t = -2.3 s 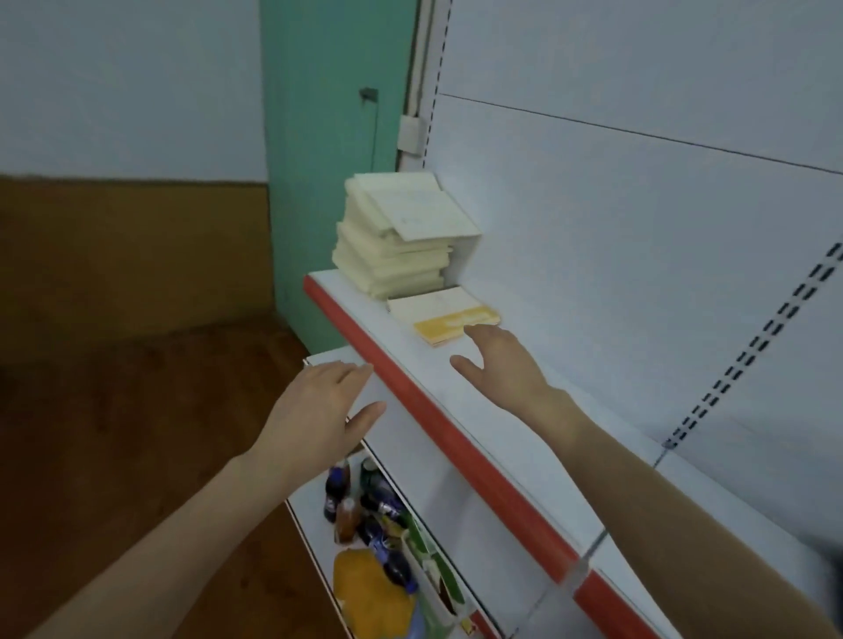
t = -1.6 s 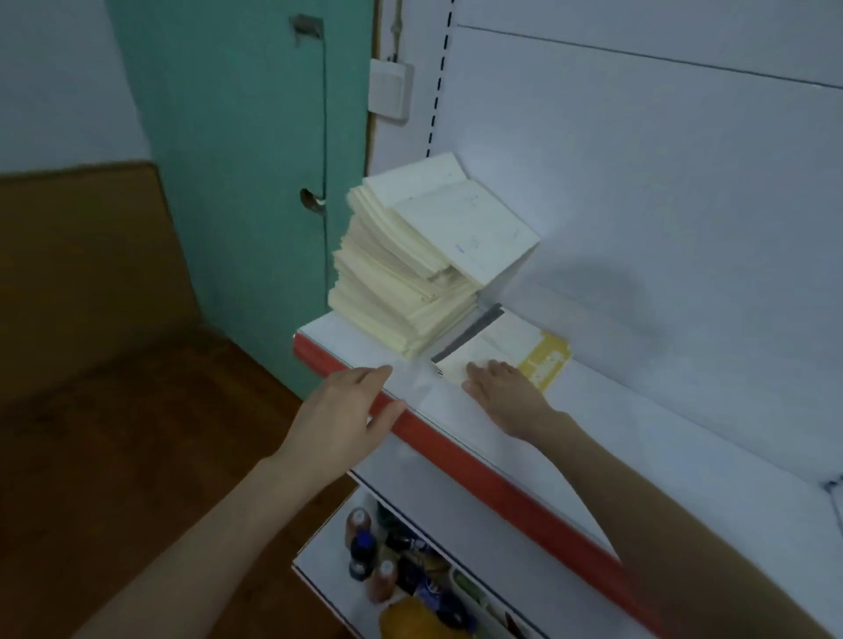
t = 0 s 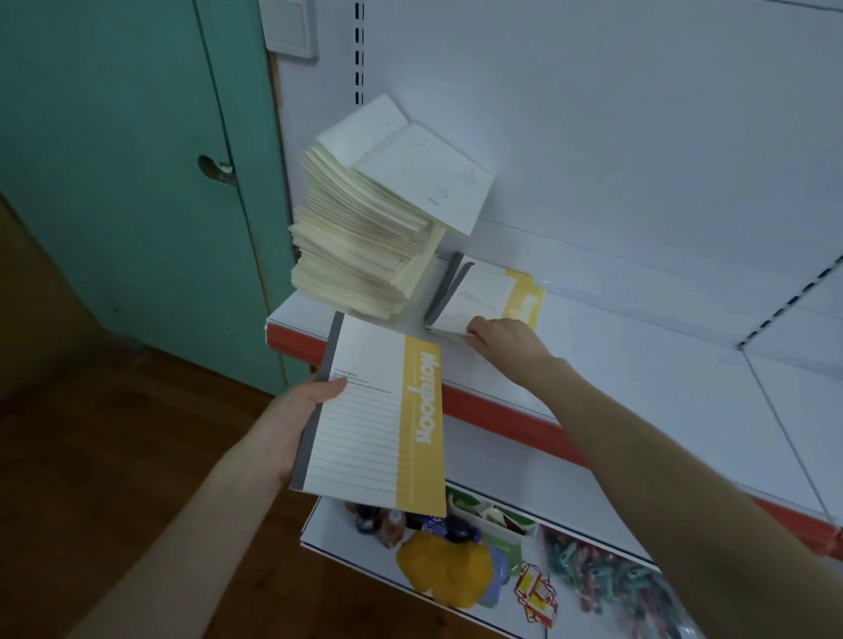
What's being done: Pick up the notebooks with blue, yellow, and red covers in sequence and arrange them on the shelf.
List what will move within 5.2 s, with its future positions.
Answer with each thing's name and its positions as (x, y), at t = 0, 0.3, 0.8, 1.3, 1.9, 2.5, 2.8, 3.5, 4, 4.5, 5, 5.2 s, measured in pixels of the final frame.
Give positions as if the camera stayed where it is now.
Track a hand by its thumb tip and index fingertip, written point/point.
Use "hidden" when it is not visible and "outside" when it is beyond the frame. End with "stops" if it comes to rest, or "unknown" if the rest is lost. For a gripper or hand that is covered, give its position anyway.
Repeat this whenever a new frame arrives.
yellow-striped notebooks: (374, 412) (386, 413) (369, 415) (411, 404) (372, 419) (483, 447) (747, 497) outside outside outside outside outside
left hand: (352, 384)/(356, 391) (354, 350)/(381, 379) (344, 403)/(348, 389) (380, 369)/(393, 384) (344, 407)/(345, 388) (449, 433)/(446, 409) (698, 461)/(686, 428) outside outside outside outside outside
right hand: (475, 325)/(480, 325) (418, 384)/(420, 380) (474, 346)/(482, 331) (409, 448)/(418, 446) (510, 327)/(491, 313) (540, 447)/(538, 419) (807, 485)/(791, 464) outside outside outside outside outside

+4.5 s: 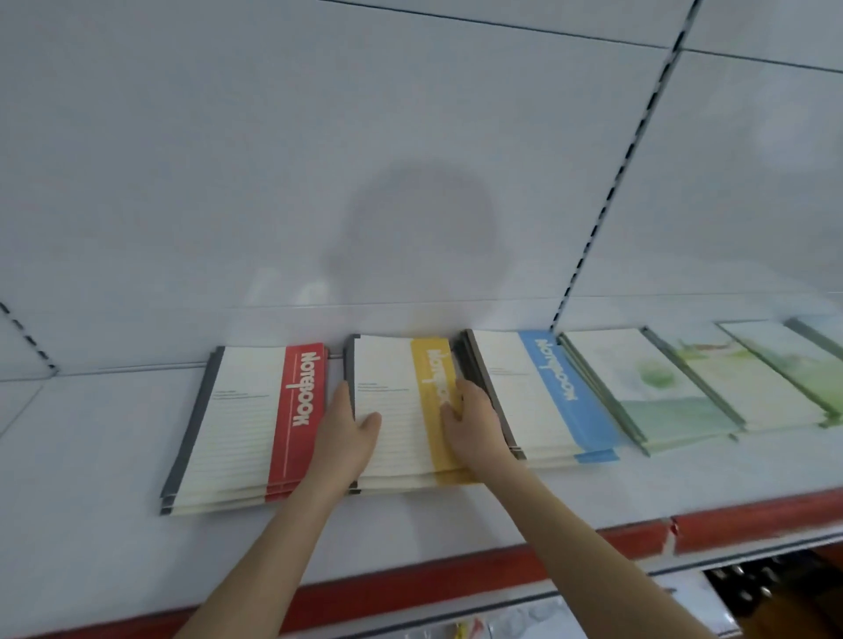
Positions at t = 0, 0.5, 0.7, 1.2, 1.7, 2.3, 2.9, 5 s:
left hand: (373, 411)/(365, 386) (376, 407)/(371, 384) (280, 454)/(265, 430) outside unknown
right hand: (448, 402)/(447, 393) (426, 366)/(431, 358) (324, 337)/(333, 314) outside outside outside outside outside

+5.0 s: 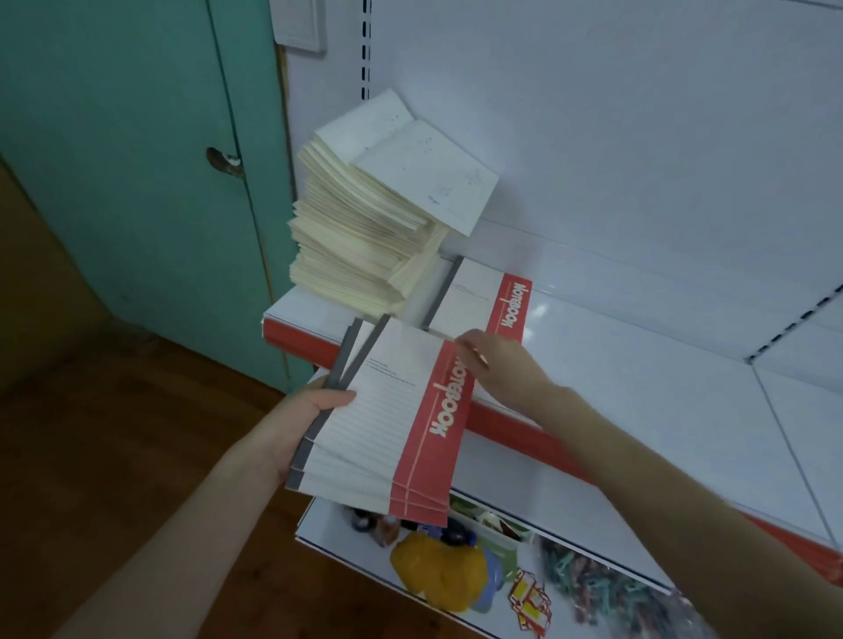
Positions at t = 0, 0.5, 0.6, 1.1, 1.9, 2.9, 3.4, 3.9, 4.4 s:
bunch of red-striped notebooks: (389, 419) (415, 424) (420, 425) (453, 431) outside outside outside outside hidden
right hand: (458, 344)/(459, 349) (498, 308)/(504, 333) (497, 308)/(502, 330) (509, 428)/(509, 419) outside outside outside (828, 353)/(808, 328) (523, 348)/(521, 332)

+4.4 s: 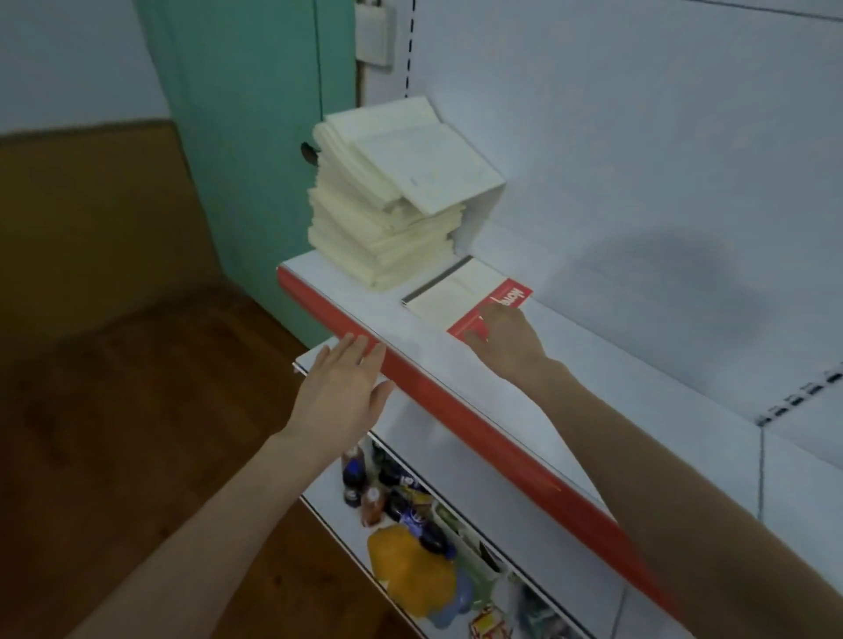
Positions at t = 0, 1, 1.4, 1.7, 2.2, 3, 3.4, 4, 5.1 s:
red-striped notebook: (468, 298) (469, 292) (461, 303) (444, 315) (377, 332) (339, 342) (346, 339) (373, 337) (304, 288)
red-striped notebook: hidden hidden hidden hidden (425, 289) (451, 322) (477, 324) (556, 327) hidden
left hand: (387, 382)/(376, 345) (357, 298)/(367, 292) (351, 288)/(362, 286) (348, 276)/(360, 280) (330, 324)/(356, 315) (298, 334)/(317, 321) (318, 319)/(325, 314) (340, 313)/(352, 310) (268, 263)/(276, 257)
right hand: (467, 328)/(477, 318) (468, 318)/(464, 304) (455, 318)/(455, 309) (437, 313)/(439, 325) (368, 319)/(391, 313) (443, 336)/(488, 333) (520, 330)/(523, 331) (602, 345)/(604, 340) (396, 204)/(407, 203)

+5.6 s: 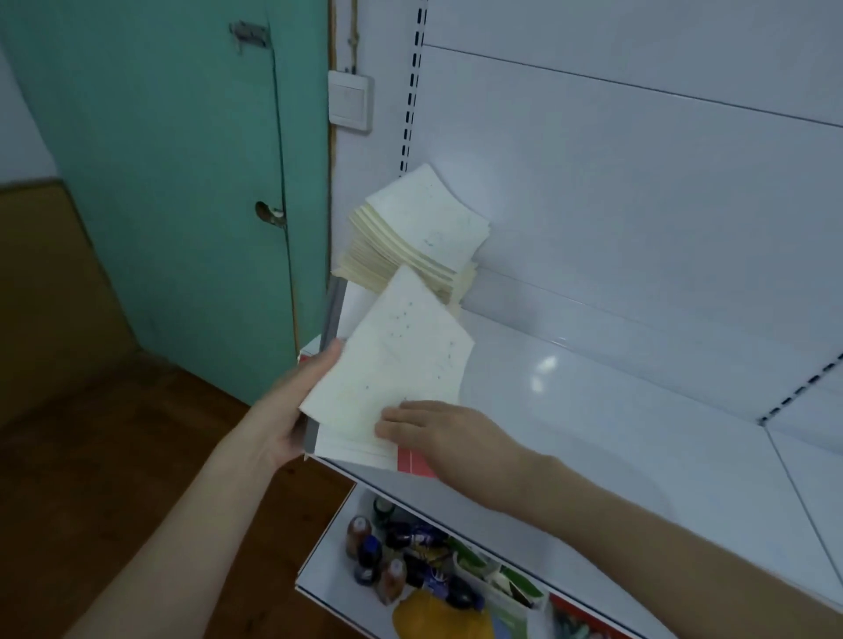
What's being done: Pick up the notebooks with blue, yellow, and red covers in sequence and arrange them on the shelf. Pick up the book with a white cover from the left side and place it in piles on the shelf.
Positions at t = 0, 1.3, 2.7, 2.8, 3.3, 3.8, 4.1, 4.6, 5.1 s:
red-striped notebook: (362, 435) (293, 405) (819, 490) (808, 472) (761, 437) outside outside outside outside
white speckled books: (393, 362) (377, 386) outside outside outside (818, 480) stops
left hand: (344, 344)/(369, 362) (299, 374)/(340, 386) (795, 450)/(800, 458) (780, 434)/(784, 440) (739, 403)/(737, 408) (817, 418)/(826, 426) outside outside outside
right hand: (425, 430)/(370, 408) (410, 454)/(405, 445) outside outside outside outside outside outside outside

